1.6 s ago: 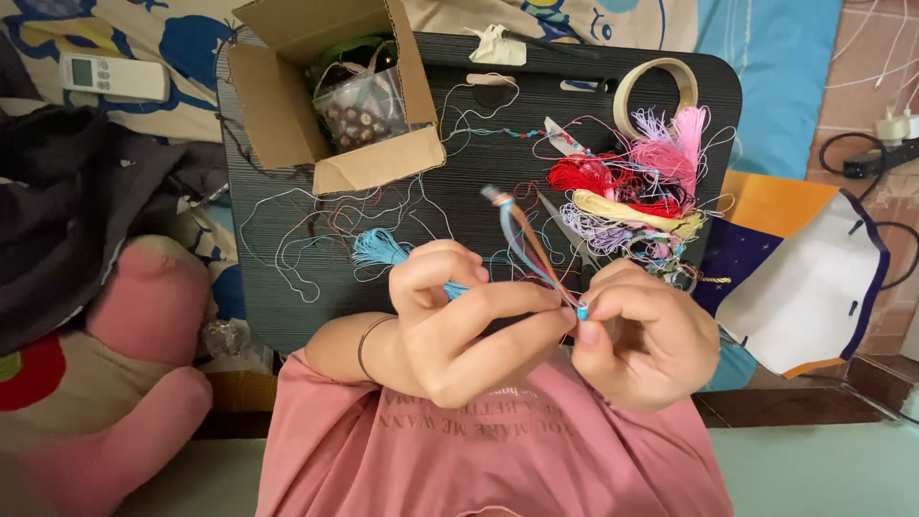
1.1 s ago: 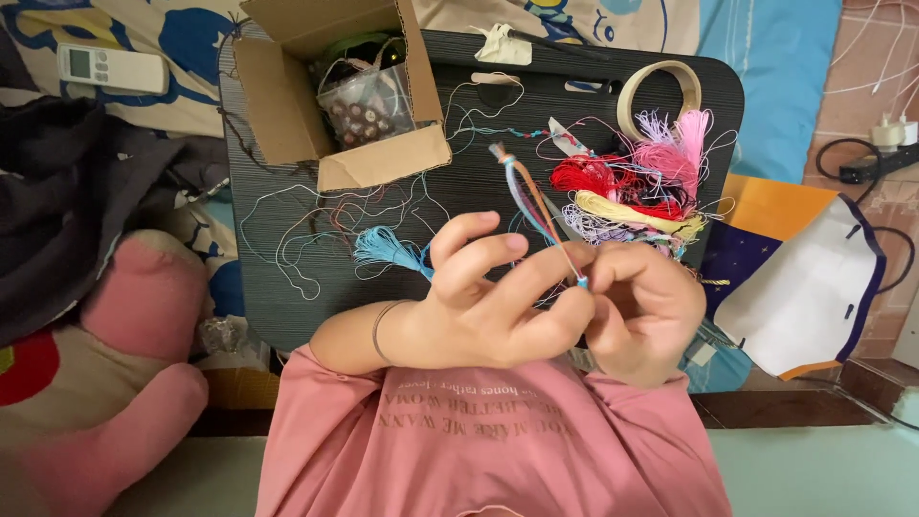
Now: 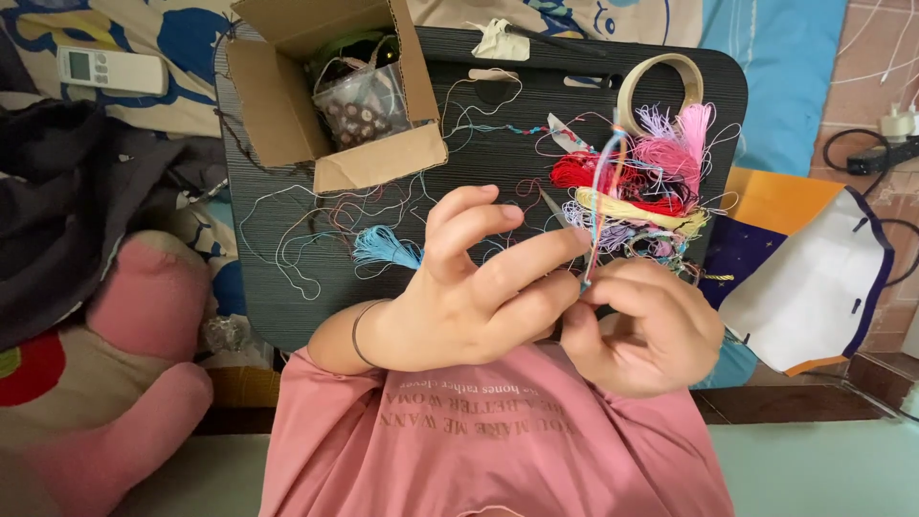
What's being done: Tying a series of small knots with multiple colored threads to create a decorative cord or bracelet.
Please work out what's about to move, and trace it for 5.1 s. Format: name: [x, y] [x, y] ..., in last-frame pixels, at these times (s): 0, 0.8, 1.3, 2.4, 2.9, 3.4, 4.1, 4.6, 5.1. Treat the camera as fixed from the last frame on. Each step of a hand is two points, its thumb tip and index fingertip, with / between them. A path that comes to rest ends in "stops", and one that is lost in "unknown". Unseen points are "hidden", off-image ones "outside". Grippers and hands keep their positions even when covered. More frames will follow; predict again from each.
multicolored knotted thread cord: [586, 283] [614, 282] [595, 285] [592, 265] [593, 268] [585, 276] [498, 296] [516, 336] [529, 309]
left hand: [554, 278]/[558, 283] [538, 313]/[540, 306] [567, 291]/[575, 296] [511, 328]/[525, 310] [508, 364]/[517, 369] [278, 366]/[333, 323] outside/[52, 428] [305, 331]/[331, 276] [116, 256]/[147, 221]
right hand: [578, 299]/[587, 287] [606, 286]/[609, 294] [586, 291]/[596, 294] [593, 270]/[601, 286] [599, 270]/[603, 279] [607, 266]/[604, 265] [541, 281]/[534, 302] [533, 355]/[522, 345] [544, 308]/[534, 298]

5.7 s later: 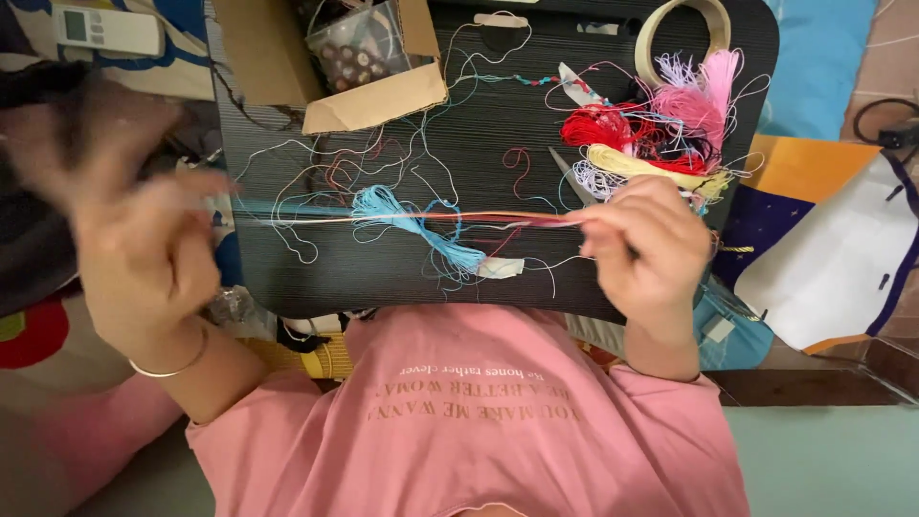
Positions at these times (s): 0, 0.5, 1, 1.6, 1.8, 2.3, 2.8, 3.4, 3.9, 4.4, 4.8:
multicolored knotted thread cord: [569, 218] [581, 220] [610, 223] [590, 351] [545, 373] [572, 328] [563, 272] [588, 260] [585, 283] [563, 309] [562, 312]
right hand: [591, 225]/[571, 217] [604, 212]/[584, 218] [638, 225]/[611, 217] [616, 361]/[597, 347] [576, 386]/[555, 372] [607, 342]/[597, 338] [549, 336]/[595, 258] [608, 288]/[597, 278] [631, 273]/[616, 274] [603, 315]/[613, 304] [590, 304]/[609, 313]

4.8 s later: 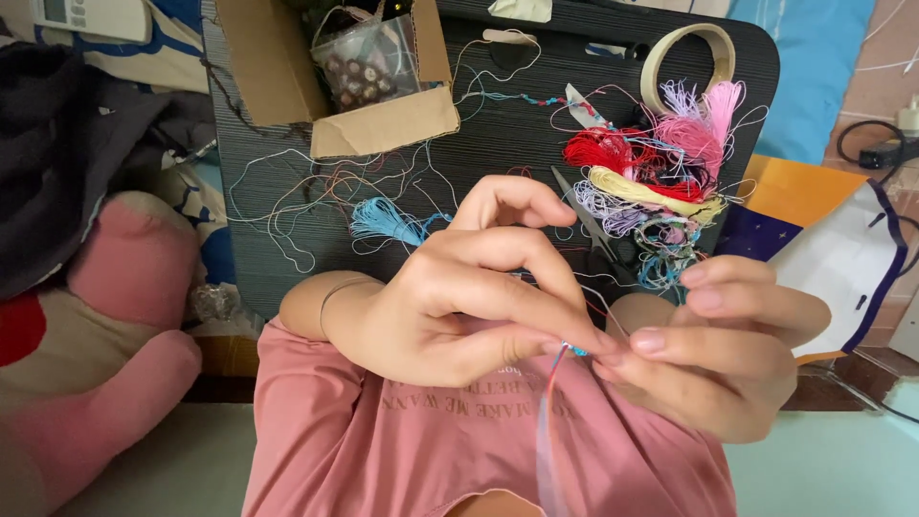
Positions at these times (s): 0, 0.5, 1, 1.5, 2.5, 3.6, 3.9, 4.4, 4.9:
multicolored knotted thread cord: [577, 350] [577, 358] [586, 339] [591, 340] [596, 353] [584, 319] [585, 314] [585, 308] [575, 283]
left hand: [555, 336]/[596, 342] [553, 345]/[603, 355] [585, 364]/[607, 316] [581, 354]/[596, 326] [591, 357]/[598, 340] [581, 325]/[592, 315] [588, 332]/[580, 318] [591, 331]/[586, 315] [584, 297]/[565, 297]
right hand: [600, 336]/[620, 348] [631, 395]/[637, 346] [599, 346]/[612, 321] [612, 350]/[615, 331] [610, 370]/[611, 353] [603, 338]/[615, 332] [607, 337]/[615, 325] [604, 338]/[616, 310] [573, 303]/[589, 250]

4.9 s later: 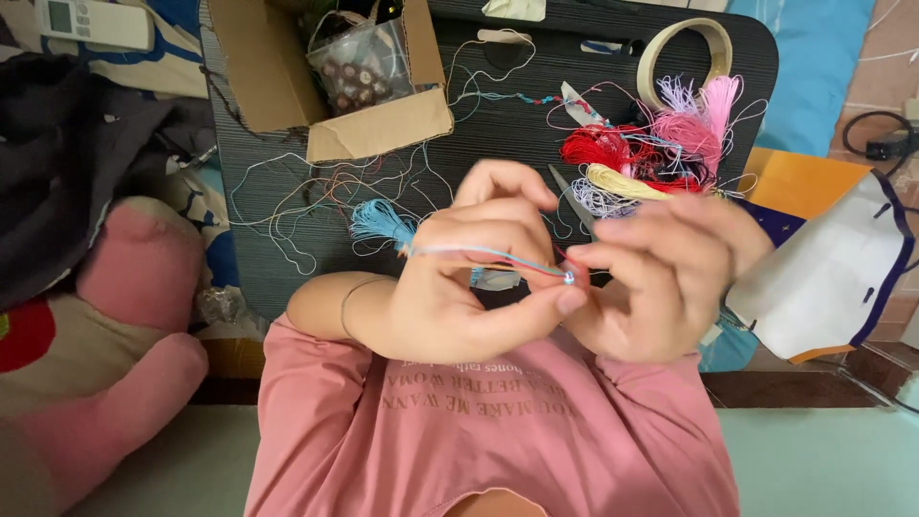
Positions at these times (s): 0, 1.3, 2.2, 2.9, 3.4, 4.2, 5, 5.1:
multicolored knotted thread cord: [569, 277] [595, 323] [593, 299] [596, 300] [596, 250] [481, 269] [495, 274] [499, 279]
left hand: [577, 291]/[559, 291] [578, 332]/[589, 319] [573, 303]/[584, 290] [572, 300]/[585, 289] [574, 256]/[583, 244] [477, 268]/[479, 261] [493, 280]/[491, 274] [491, 281]/[491, 275]
right hand: [568, 297]/[584, 244] [605, 331]/[628, 323] [605, 294]/[613, 282] [604, 283]/[620, 283] [601, 251]/[620, 239] [486, 276]/[486, 279] [501, 275]/[501, 271] [507, 277]/[511, 276]

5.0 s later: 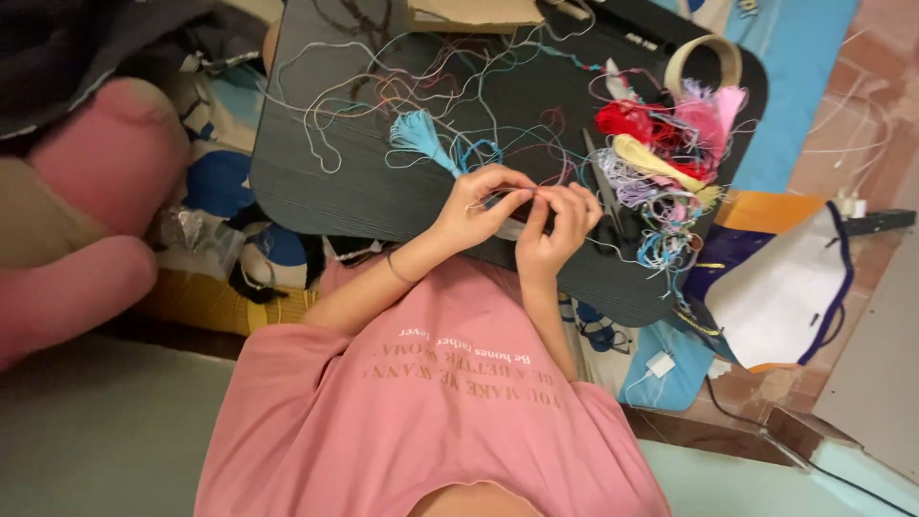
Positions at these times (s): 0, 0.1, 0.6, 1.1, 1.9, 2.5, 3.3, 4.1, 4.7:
multicolored knotted thread cord: [536, 190] [539, 195] [539, 193] [541, 194] [536, 204] [535, 198] [536, 203] [538, 212] [533, 204]
left hand: [533, 193]/[534, 185] [531, 193]/[534, 186] [534, 194]/[539, 189] [536, 198]/[537, 194] [531, 205]/[533, 207] [530, 197]/[533, 199] [530, 206]/[531, 206] [534, 210]/[534, 215] [531, 201]/[531, 205]
right hand: [540, 193]/[538, 191] [545, 195]/[549, 195] [540, 197]/[543, 200] [543, 199]/[544, 201] [540, 205]/[539, 208] [537, 206]/[539, 208] [541, 207]/[539, 208] [542, 214]/[541, 220] [536, 208]/[539, 213]

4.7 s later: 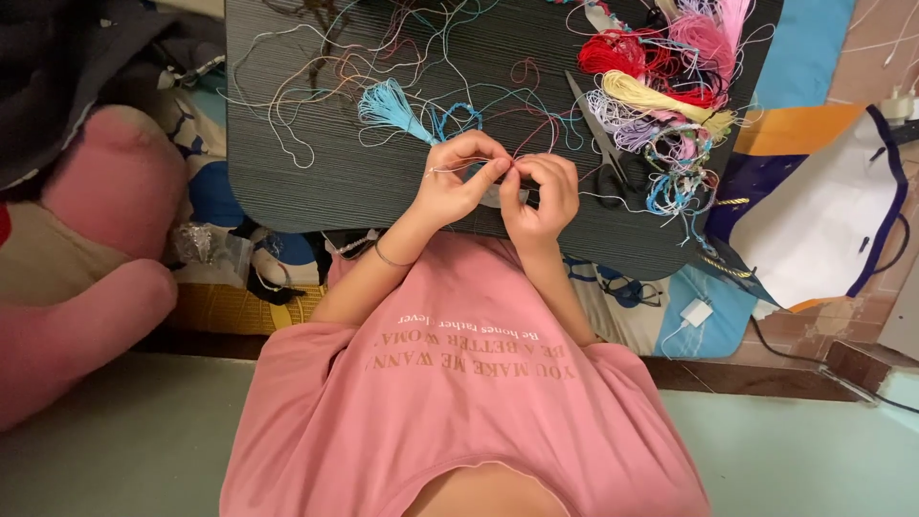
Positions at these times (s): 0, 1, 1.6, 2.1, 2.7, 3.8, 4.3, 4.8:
right hand: [514, 165]/[518, 169] [517, 163]/[519, 165] [522, 163]/[522, 165] [518, 159]/[518, 163] [518, 163]/[520, 161] [530, 175]/[532, 181] [517, 161]/[519, 163] [515, 174]/[523, 180]

